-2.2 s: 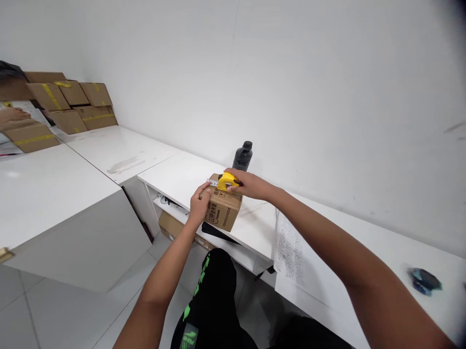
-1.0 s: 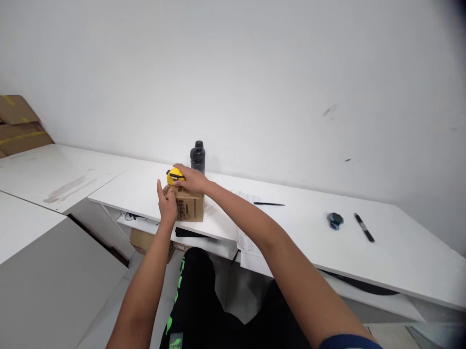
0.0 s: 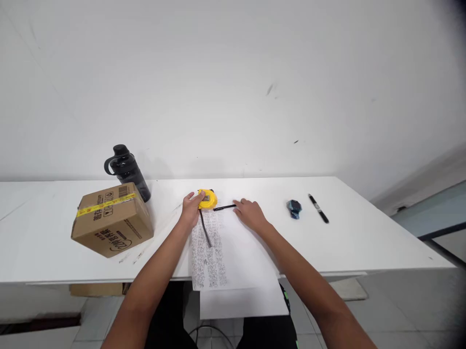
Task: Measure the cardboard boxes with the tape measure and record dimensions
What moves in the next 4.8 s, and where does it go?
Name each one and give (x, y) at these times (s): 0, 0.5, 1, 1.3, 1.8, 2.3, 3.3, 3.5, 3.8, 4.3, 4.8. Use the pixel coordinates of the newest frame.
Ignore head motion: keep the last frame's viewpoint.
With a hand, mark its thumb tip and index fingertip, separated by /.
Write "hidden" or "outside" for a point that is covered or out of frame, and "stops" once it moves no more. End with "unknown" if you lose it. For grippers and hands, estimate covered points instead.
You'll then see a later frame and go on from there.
thin black pen: (227, 207) (246, 223) (241, 220) (242, 221) stops
left hand: (204, 192)/(195, 191) (204, 194)/(201, 190) (204, 195)/(204, 191) (204, 196)/(205, 193) (204, 197)/(205, 192) (205, 198)/(207, 190) (205, 200)/(207, 197) stops
right hand: (237, 208)/(233, 204) (231, 211)/(228, 222) (221, 219)/(228, 230) (222, 219)/(228, 231) (222, 219)/(224, 230) (224, 218)/(227, 229) (224, 218)/(229, 230) (225, 217)/(230, 228) (225, 217)/(230, 229) (227, 214)/(229, 225) (227, 213)/(229, 224)

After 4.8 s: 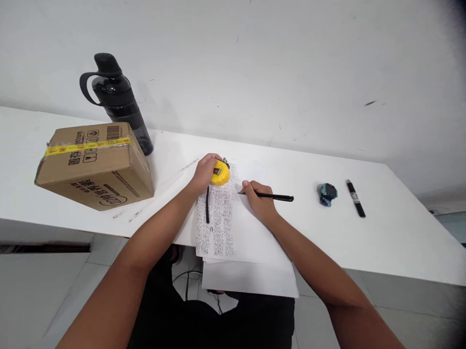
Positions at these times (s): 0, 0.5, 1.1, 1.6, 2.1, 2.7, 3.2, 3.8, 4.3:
yellow tape measure: (220, 173) (221, 174) (221, 177) (222, 178) (223, 181) (223, 178) (222, 178) (90, 294) (16, 267)
small cardboard box with yellow tape: (96, 166) (96, 166) (96, 166) (96, 166) (96, 166) (96, 166) (96, 166) (96, 166) (103, 195)
thin black pen: (267, 195) (273, 200) (253, 166) (253, 165) (255, 163) (260, 164) (245, 173) (245, 187) (245, 187)
left hand: (217, 163)/(220, 161) (218, 163)/(221, 161) (220, 164)/(225, 164) (222, 166)/(228, 166) (225, 168)/(230, 167) (224, 166)/(222, 163) (223, 167)/(222, 162) unknown
right hand: (244, 182)/(242, 195) (254, 181)/(248, 185) (269, 168)/(269, 164) (268, 167)/(269, 164) (270, 167)/(271, 162) (268, 168)/(274, 160) (246, 177)/(247, 169) outside/(148, 210) outside/(37, 224)

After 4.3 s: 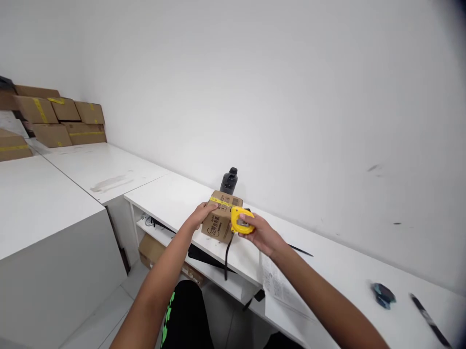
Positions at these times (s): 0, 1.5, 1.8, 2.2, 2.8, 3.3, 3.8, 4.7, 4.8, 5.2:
yellow tape measure: (242, 221) (277, 232) (255, 216) (230, 200) (239, 200) (235, 200) (272, 238) (258, 193) (261, 195) (236, 217)
small cardboard box with yellow tape: (221, 216) (238, 230) (237, 230) (240, 232) (239, 232) (240, 235) (241, 229) (234, 228) (233, 229) (216, 235)
left hand: (218, 205)/(216, 206) (234, 212)/(231, 206) (233, 212)/(230, 206) (238, 215)/(230, 207) (239, 211)/(233, 206) (238, 213)/(233, 204) (239, 211)/(236, 205) (219, 217)/(215, 212) (216, 218)/(210, 214) (193, 226)/(191, 225)
right hand: (240, 215)/(239, 213) (277, 236)/(267, 222) (254, 219)/(249, 208) (229, 199)/(231, 190) (236, 194)/(238, 192) (233, 195)/(233, 194) (273, 233)/(271, 230) (251, 189)/(259, 179) (253, 189)/(262, 179) (234, 209)/(236, 205)

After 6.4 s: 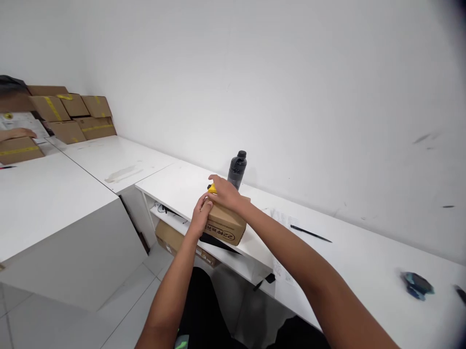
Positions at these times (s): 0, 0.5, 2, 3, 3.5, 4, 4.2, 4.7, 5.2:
yellow tape measure: (213, 189) (213, 191) (254, 203) (213, 197) (259, 210) stops
right hand: (210, 193)/(209, 178) (211, 198)/(209, 184) (252, 211)/(249, 196) (212, 204)/(206, 187) (256, 217)/(252, 200) (258, 215)/(253, 199) (256, 215)/(251, 201) (256, 215)/(252, 199) (255, 214)/(255, 203)

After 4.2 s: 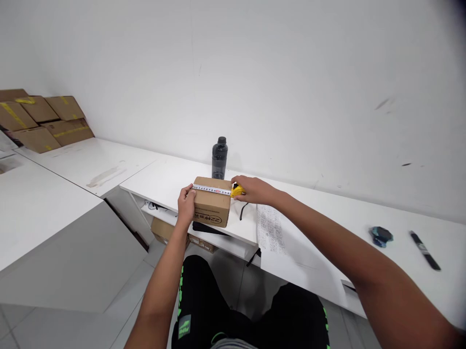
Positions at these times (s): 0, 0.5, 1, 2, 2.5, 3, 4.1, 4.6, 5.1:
yellow tape measure: (237, 190) (237, 191) (238, 191) (283, 226) (277, 229) (280, 256) (277, 189) (276, 191) (274, 192)
small cardboard box with yellow tape: (211, 202) (211, 202) (210, 204) (208, 198) (208, 199) (217, 187) (210, 186) stops
thin black pen: (293, 206) (293, 206) (293, 206) (293, 206) (293, 206) (293, 206) (300, 205) (315, 209) (305, 212)
left hand: (193, 191)/(193, 185) (192, 191)/(192, 185) (191, 191)/(183, 184) (194, 189)/(188, 185) (193, 189)/(189, 189) (204, 183)/(193, 181) (273, 181)/(273, 183) (271, 183)/(266, 178) (271, 183)/(270, 182)
right hand: (236, 198)/(231, 185) (236, 198)/(231, 183) (235, 197)/(234, 187) (276, 226)/(294, 220) (271, 229)/(287, 224) (279, 257)/(290, 244) (302, 202)/(298, 203) (301, 196)/(298, 201) (285, 202)/(288, 214)

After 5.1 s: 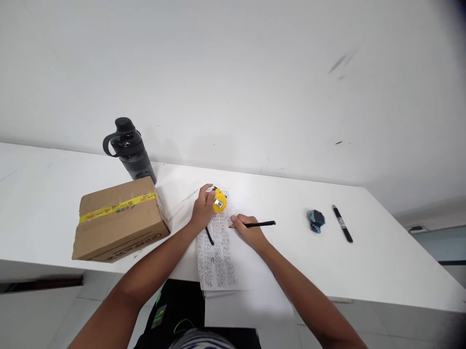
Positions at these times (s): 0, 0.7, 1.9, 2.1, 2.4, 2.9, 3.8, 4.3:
yellow tape measure: (218, 202) (219, 201) (219, 202) (219, 202) (217, 203) (216, 205) (225, 212) (226, 211)
left hand: (213, 191)/(213, 186) (213, 191)/(217, 188) (212, 192)/(214, 183) (211, 193)/(208, 181) (215, 194)/(209, 189) (216, 197)/(216, 187) (228, 216)/(236, 205) (230, 216)/(238, 205)
right hand: (232, 216)/(237, 230) (231, 220)/(244, 232) (232, 218)/(245, 230) (232, 218)/(246, 230) (237, 211)/(235, 226) (239, 211)/(230, 215) (243, 211)/(238, 205) (243, 210)/(235, 212)

